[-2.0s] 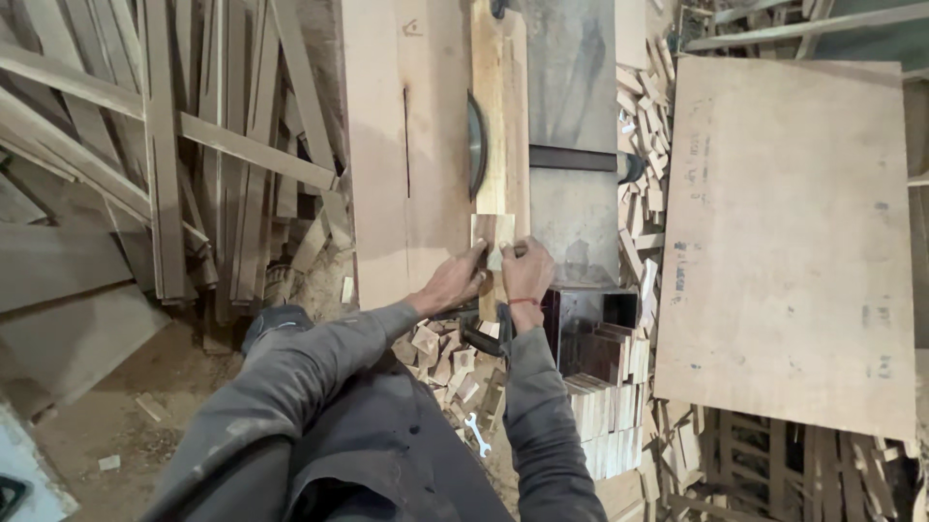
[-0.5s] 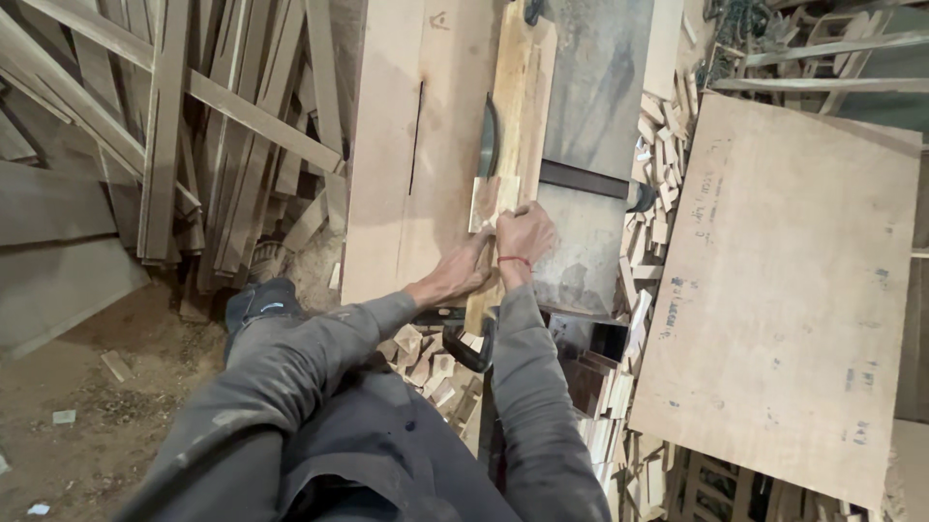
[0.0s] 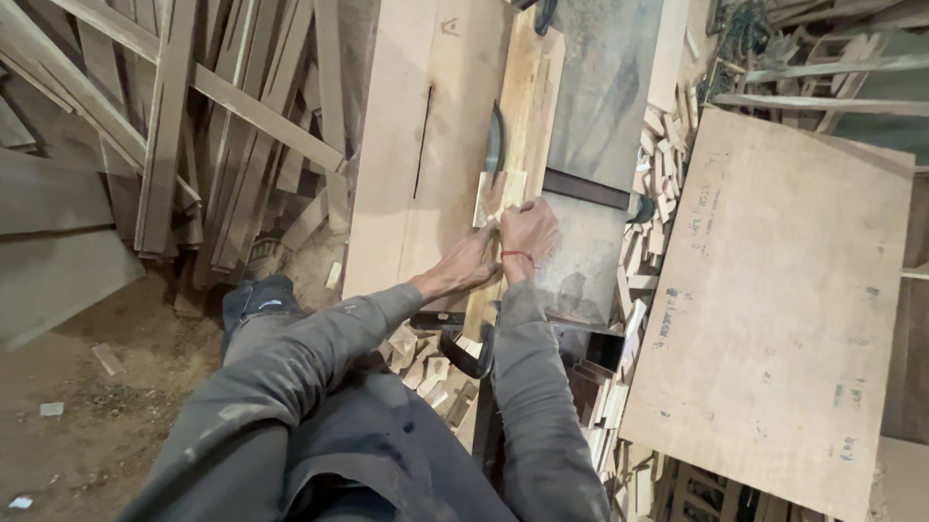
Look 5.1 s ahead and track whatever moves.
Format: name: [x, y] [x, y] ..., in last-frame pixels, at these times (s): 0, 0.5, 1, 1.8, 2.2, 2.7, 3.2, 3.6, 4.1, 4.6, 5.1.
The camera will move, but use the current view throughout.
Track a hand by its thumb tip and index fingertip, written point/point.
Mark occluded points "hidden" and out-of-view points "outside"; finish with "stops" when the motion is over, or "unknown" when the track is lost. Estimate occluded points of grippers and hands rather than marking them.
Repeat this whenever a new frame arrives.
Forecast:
pale wooden block with brown streak: [499, 199] [502, 190] [504, 186] [514, 171] [530, 135] [442, 330] [422, 326] [465, 307] [493, 240] [496, 222] [500, 206]
left hand: [497, 261]/[498, 216] [499, 250]/[507, 217] [500, 260]/[510, 208] [469, 299]/[476, 282] [423, 291]/[436, 269] [408, 327]/[421, 316] [395, 308]/[404, 301] [429, 296]/[428, 276] [484, 291]/[489, 244] [494, 286]/[494, 239] [495, 269]/[501, 224]
right hand: [516, 207]/[520, 210] [518, 198]/[524, 199] [523, 194]/[527, 195] [523, 176]/[529, 179] [541, 137]/[553, 139] [459, 338]/[458, 326] [471, 353]/[490, 330] [487, 318]/[492, 313] [503, 251]/[514, 252] [501, 231]/[517, 233] [508, 209]/[521, 211]

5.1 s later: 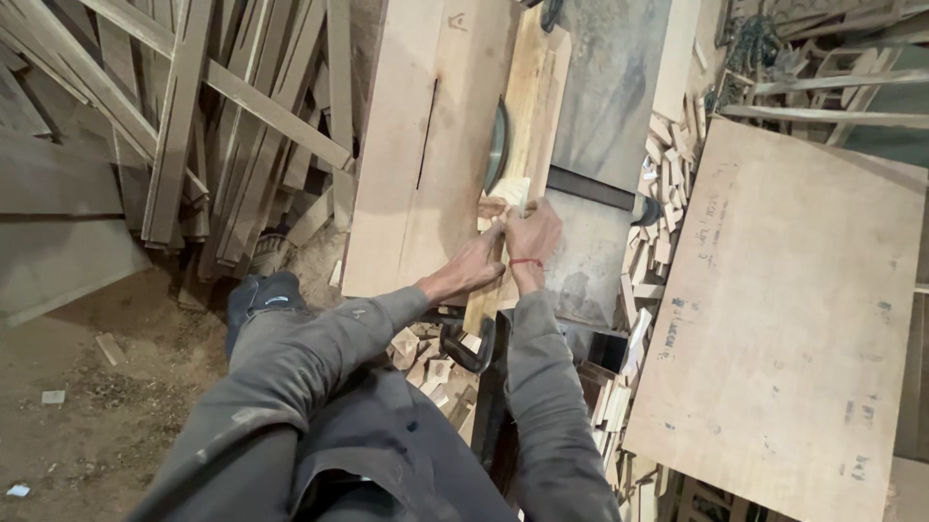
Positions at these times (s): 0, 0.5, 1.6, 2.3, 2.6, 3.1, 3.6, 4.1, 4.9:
pale wooden block with brown streak: [504, 202] [508, 192] [518, 176] [470, 295] [441, 185] [466, 304] [493, 251] [495, 249] [506, 202]
left hand: [497, 264]/[504, 219] [513, 250]/[514, 202] [525, 238]/[523, 190] [455, 299]/[464, 273] [420, 206]/[427, 191] [448, 316]/[451, 315] [479, 287]/[495, 242] [492, 300]/[495, 249] [504, 256]/[505, 204]
right hand: [512, 206]/[525, 208] [518, 194]/[529, 196] [522, 177]/[537, 178] [488, 315]/[495, 296] [459, 344]/[472, 322] [470, 325]/[473, 315] [505, 252]/[516, 254] [503, 254]/[516, 259] [517, 210]/[530, 212]

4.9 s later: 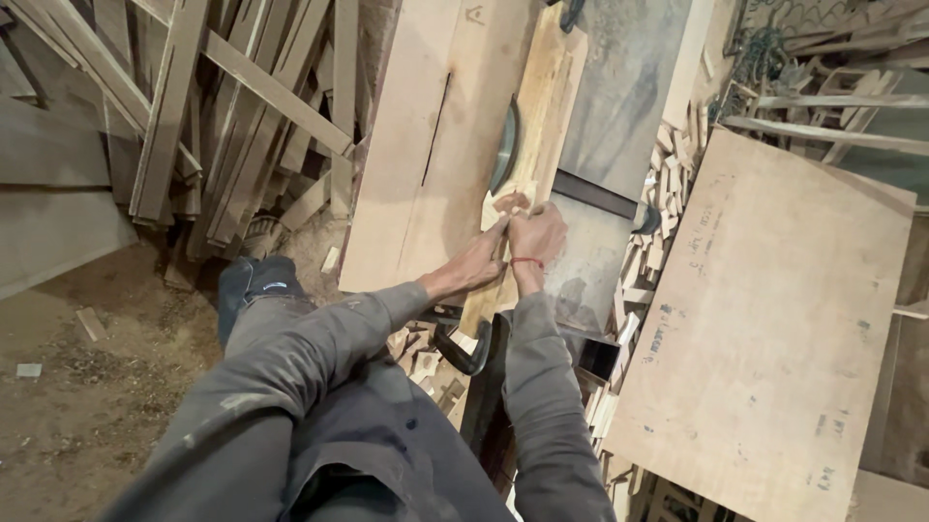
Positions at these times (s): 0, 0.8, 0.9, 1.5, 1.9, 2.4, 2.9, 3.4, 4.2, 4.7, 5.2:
pale wooden block with brown streak: [509, 203] [513, 195] [513, 195] [518, 188] [528, 170] [487, 295] [475, 168] [434, 351] [538, 434] hidden hidden
dark brown wooden block: hidden hidden hidden hidden hidden hidden hidden hidden hidden [556, 390] [500, 391]
left hand: [504, 258]/[508, 205] [518, 263]/[519, 207] [519, 262]/[519, 205] [524, 253]/[525, 199] [525, 240]/[529, 191] [464, 290]/[466, 260] [463, 180]/[466, 171] [421, 334]/[423, 336] [383, 366]/[390, 350] [358, 346]/[367, 328] [446, 365]/[447, 358]
right hand: [521, 211]/[533, 215] [529, 201]/[535, 205] [527, 199]/[535, 205] [531, 193]/[539, 196] [536, 171]/[545, 174] [504, 303]/[509, 294] [447, 351]/[455, 334] [436, 380]/[443, 361] [537, 438]/[543, 435] [560, 403]/[572, 406] [522, 408]/[526, 388]

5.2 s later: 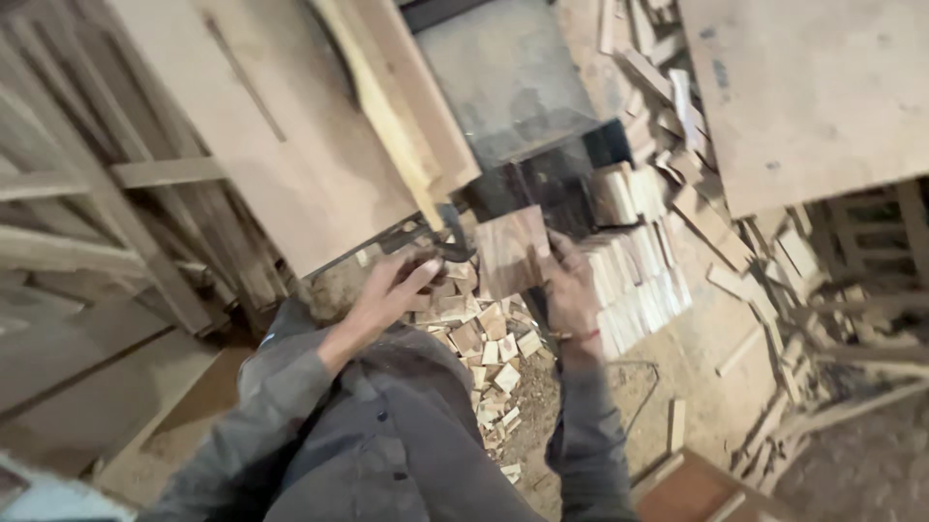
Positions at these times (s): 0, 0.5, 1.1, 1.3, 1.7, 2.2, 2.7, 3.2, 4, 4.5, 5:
dark brown wooden block: [512, 252] [448, 276] [423, 249] [419, 235] [414, 156] [405, 135] [401, 126] [388, 101] [374, 72] [363, 53] outside
left hand: [433, 269]/[438, 263] [416, 294]/[429, 254] [386, 242]/[366, 208] [397, 240]/[394, 219] [391, 194]/[384, 162] [420, 175]/[407, 137] [423, 179]/[404, 132] [405, 152]/[391, 104] [415, 138]/[397, 86] [410, 124]/[382, 65] [383, 188]/[384, 150]
right hand: [541, 251]/[536, 232] [499, 245]/[459, 242] [450, 242]/[445, 225] [437, 233]/[433, 214] [421, 159]/[431, 136] [416, 134]/[431, 131] [412, 124]/[425, 120] [402, 97]/[416, 91] [390, 65]/[406, 57] [375, 42]/[393, 32] outside

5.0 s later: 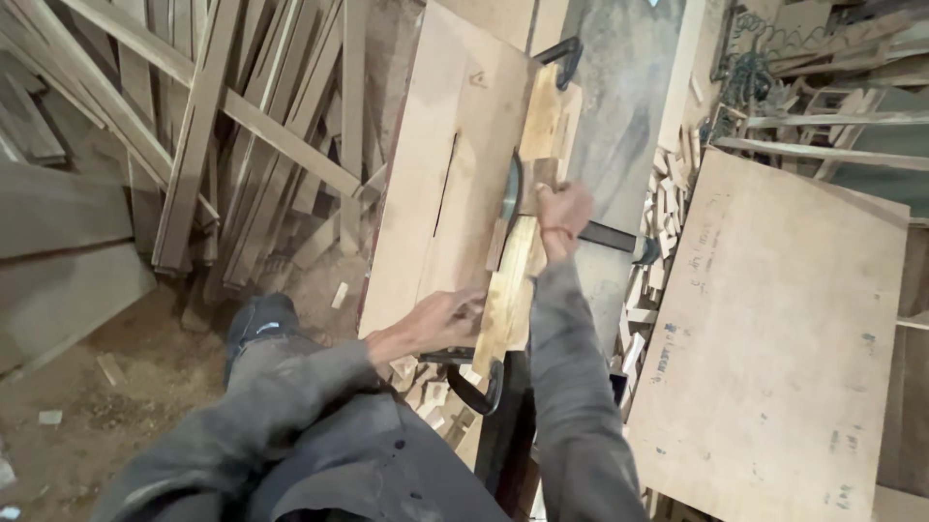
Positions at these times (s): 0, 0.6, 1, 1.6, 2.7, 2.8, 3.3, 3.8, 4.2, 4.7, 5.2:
dark brown wooden block: [541, 186] [457, 362] [488, 265] [476, 352] [505, 269] [508, 264] [513, 246] [517, 230] [524, 219] [539, 188] [467, 357]
left hand: [472, 319]/[488, 291] [424, 374]/[438, 356] [459, 277]/[477, 261] [448, 341]/[449, 346] [492, 306]/[504, 264] [493, 301]/[508, 262] [496, 291]/[512, 251] [511, 291]/[519, 254] [516, 282]/[526, 238] [467, 333]/[478, 304] [452, 358]/[466, 340]
right hand: [543, 182]/[560, 187] [469, 382]/[474, 360] [493, 394]/[507, 371] [483, 376]/[489, 357] [513, 277]/[523, 282] [515, 272]/[526, 276] [522, 250]/[532, 255] [529, 235]/[537, 238] [532, 225]/[542, 228] [540, 186]/[550, 192] [482, 361]/[482, 354]

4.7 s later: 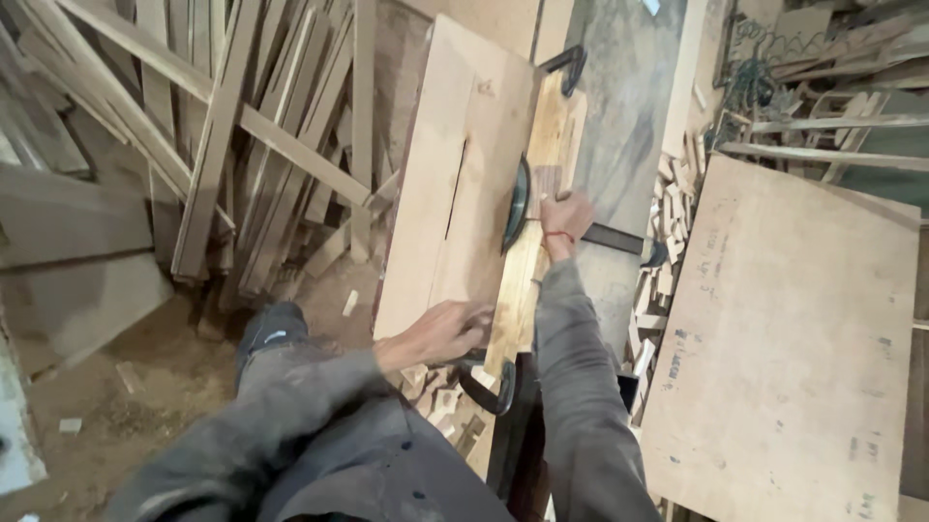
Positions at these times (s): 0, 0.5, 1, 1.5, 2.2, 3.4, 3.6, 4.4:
dark brown wooden block: [546, 191] [479, 356] [487, 222] [476, 360] [515, 285] [523, 248] [525, 243] [535, 225]
left hand: [479, 332]/[489, 304] [464, 357]/[477, 339] [463, 231]/[482, 218] [458, 355]/[466, 346] [499, 326]/[510, 293] [524, 306]/[527, 260] [524, 301]/[529, 259] [528, 289]/[542, 249]
right hand: [548, 190]/[557, 196] [494, 360]/[493, 353] [496, 398]/[506, 378] [494, 382]/[503, 361] [522, 295]/[531, 294] [531, 255]/[541, 256] [533, 251]/[543, 251] [539, 228]/[549, 229]

